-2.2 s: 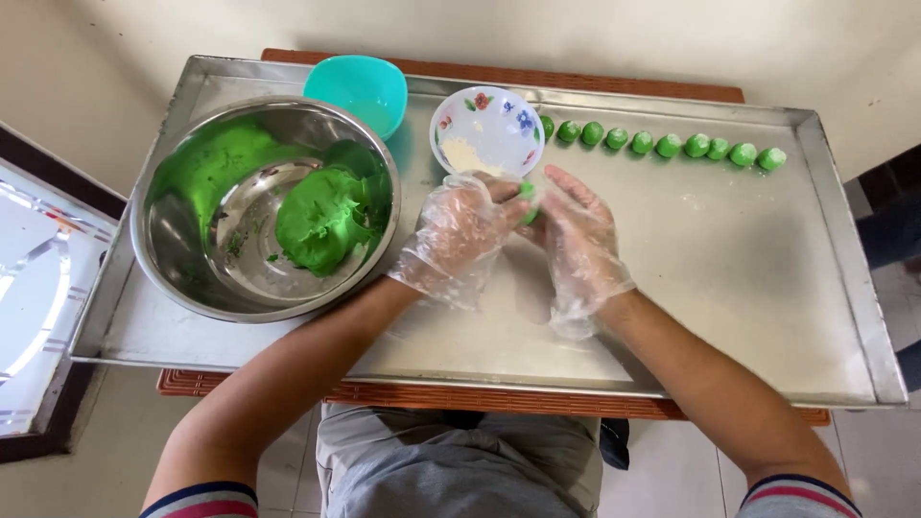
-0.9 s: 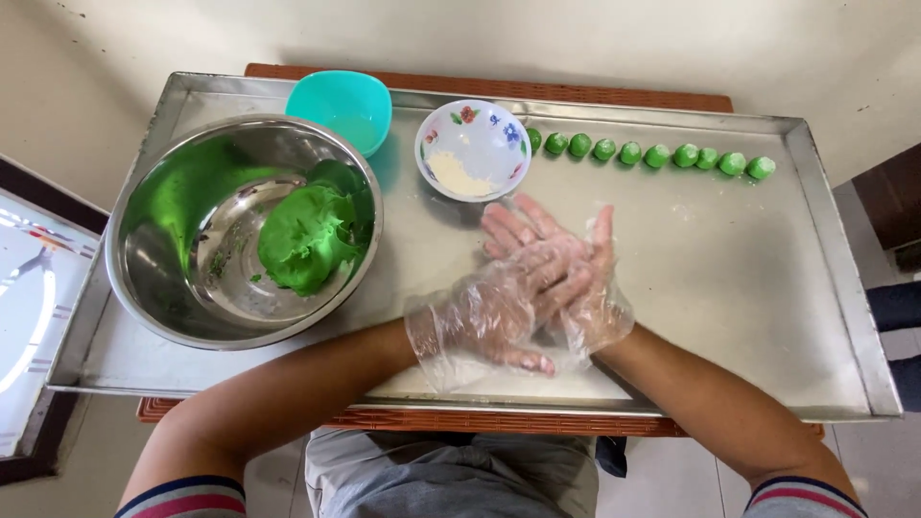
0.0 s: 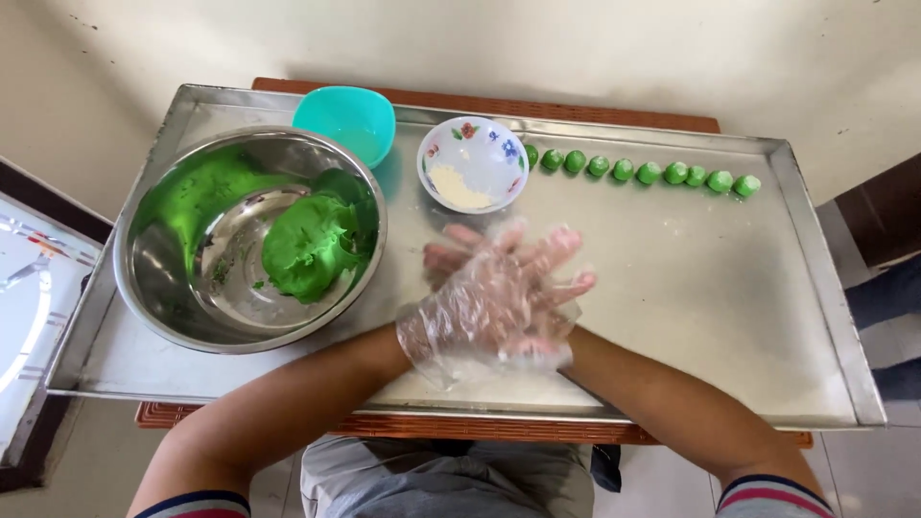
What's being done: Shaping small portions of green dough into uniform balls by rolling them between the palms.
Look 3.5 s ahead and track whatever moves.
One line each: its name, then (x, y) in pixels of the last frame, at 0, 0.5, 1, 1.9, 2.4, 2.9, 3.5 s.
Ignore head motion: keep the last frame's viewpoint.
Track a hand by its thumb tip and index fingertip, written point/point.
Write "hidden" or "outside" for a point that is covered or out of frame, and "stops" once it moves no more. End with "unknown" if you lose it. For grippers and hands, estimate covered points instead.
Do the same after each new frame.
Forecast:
left hand: (617, 357)/(640, 280) (520, 243)/(553, 231) (537, 307)/(547, 223) (550, 358)/(583, 258) (497, 322)/(505, 233) (507, 291)/(512, 238) (543, 303)/(563, 242)
right hand: (600, 220)/(504, 180) (594, 205)/(521, 181) (604, 223)/(534, 199) (657, 204)/(565, 182) (663, 215)/(569, 187) (642, 230)/(556, 199) (652, 228)/(566, 196)

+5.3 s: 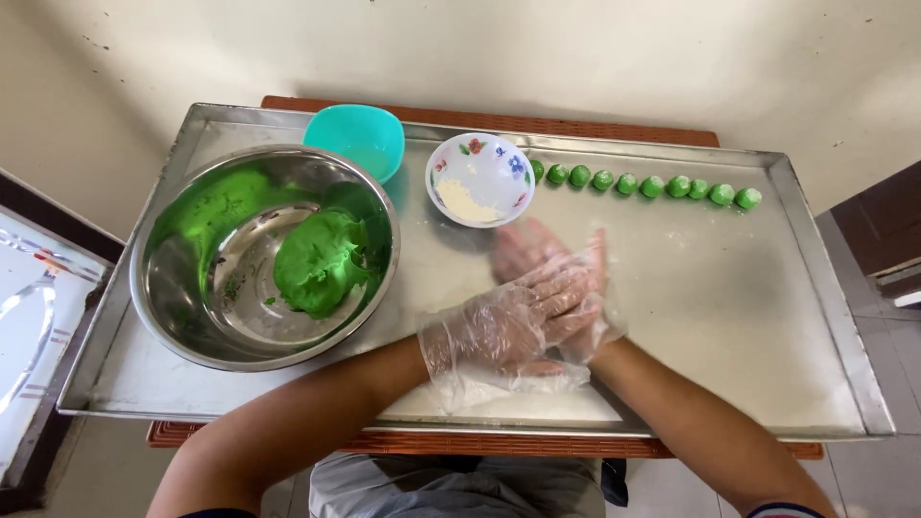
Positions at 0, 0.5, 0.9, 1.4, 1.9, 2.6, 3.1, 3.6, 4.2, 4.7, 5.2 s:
left hand: (567, 374)/(602, 309) (561, 334)/(574, 252) (492, 324)/(532, 263) (556, 293)/(572, 246) (482, 311)/(477, 263) (563, 347)/(587, 282) (568, 327)/(588, 247) (464, 223)/(509, 223) (453, 226)/(528, 220) (444, 223)/(508, 219) (443, 238)/(520, 237)
right hand: (662, 226)/(567, 202) (664, 225)/(569, 191) (596, 234)/(511, 233) (623, 227)/(548, 223) (585, 234)/(557, 203) (630, 221)/(554, 205) (559, 237)/(529, 216) (486, 298)/(482, 241) (493, 282)/(500, 233) (491, 285)/(489, 224) (559, 277)/(544, 214)

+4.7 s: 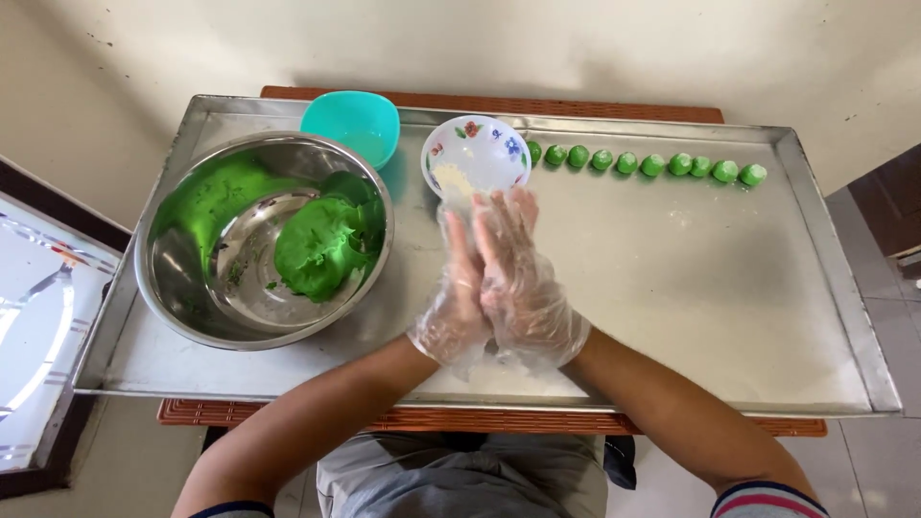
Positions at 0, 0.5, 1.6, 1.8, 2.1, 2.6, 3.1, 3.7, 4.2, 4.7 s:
small green dough piece: hidden hidden (513, 252) (509, 256) hidden hidden hidden (492, 278) (488, 278) (484, 279)
left hand: (434, 199)/(500, 196) (432, 214)/(512, 213) (408, 220)/(521, 219) (400, 215)/(506, 207) (450, 220)/(530, 215) (420, 214)/(519, 189) (455, 216)/(531, 226) (426, 210)/(509, 210) (445, 221)/(532, 223) (411, 219)/(493, 182)
right hand: (487, 263)/(482, 202) (551, 252)/(535, 189) (514, 229)/(519, 177) (503, 227)/(520, 182) (509, 242)/(510, 184) (502, 245)/(503, 184) (514, 247)/(508, 181) (482, 298)/(485, 210) (499, 231)/(513, 175) (464, 290)/(467, 217)

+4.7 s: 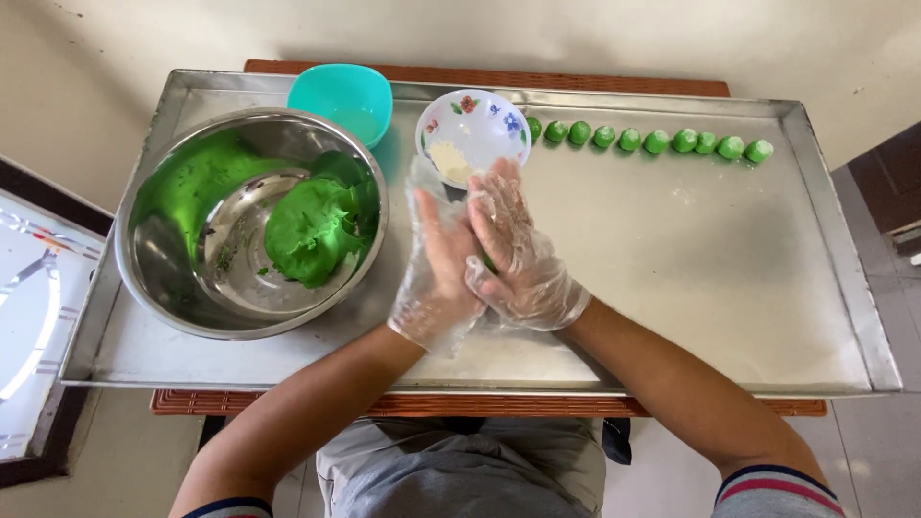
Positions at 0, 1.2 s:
left hand: (411, 199)/(496, 160) (451, 211)/(527, 196)
right hand: (467, 274)/(470, 197) (495, 218)/(517, 161)

